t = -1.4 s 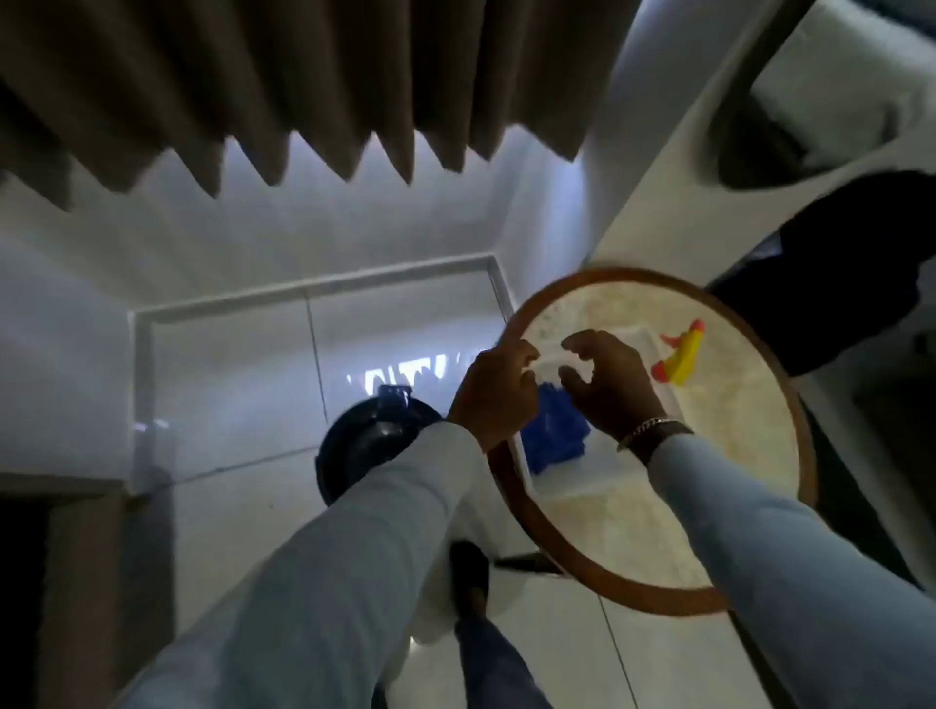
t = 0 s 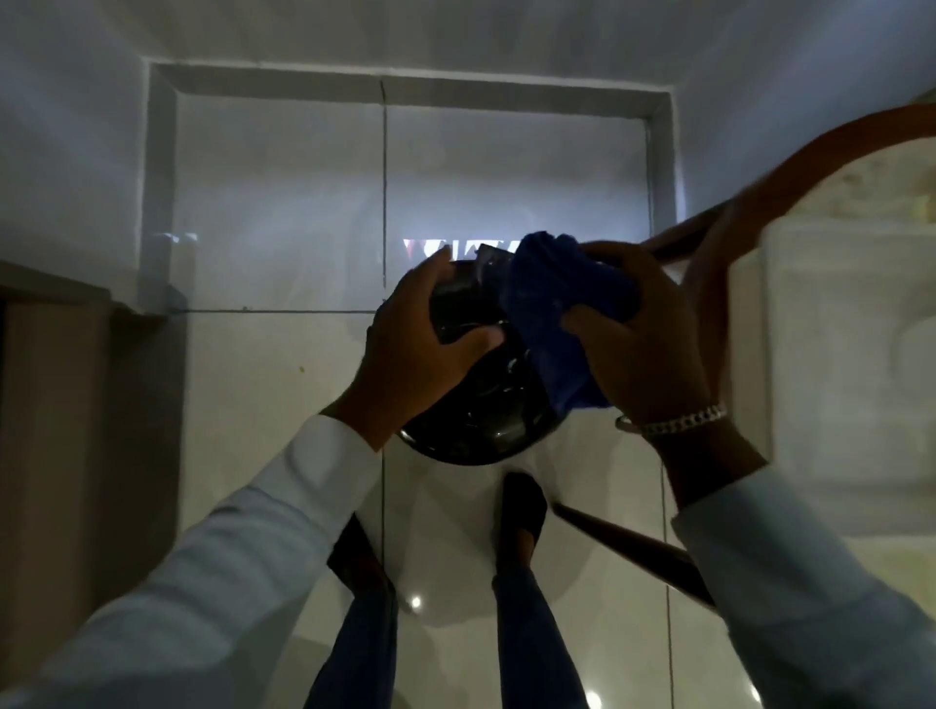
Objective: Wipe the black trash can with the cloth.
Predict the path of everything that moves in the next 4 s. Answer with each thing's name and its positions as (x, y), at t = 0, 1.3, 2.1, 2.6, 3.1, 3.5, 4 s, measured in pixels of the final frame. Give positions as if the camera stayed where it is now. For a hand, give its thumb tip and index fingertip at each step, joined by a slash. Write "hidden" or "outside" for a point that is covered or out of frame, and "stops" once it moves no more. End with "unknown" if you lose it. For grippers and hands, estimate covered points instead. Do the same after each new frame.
blue cloth: (563, 314) (490, 331) (465, 335) (443, 374) (475, 400) (479, 395) (506, 404)
left hand: (500, 329)/(454, 249) (440, 427)/(428, 308) (436, 427)/(417, 306) (432, 404)/(403, 312) (426, 424)/(413, 312) (436, 425)/(435, 316) (428, 431)/(437, 315)
right hand: (572, 304)/(578, 253) (473, 344)/(492, 296) (446, 341)/(459, 305) (407, 390)/(427, 341) (430, 425)/(434, 377) (427, 421)/(440, 367) (479, 422)/(508, 372)

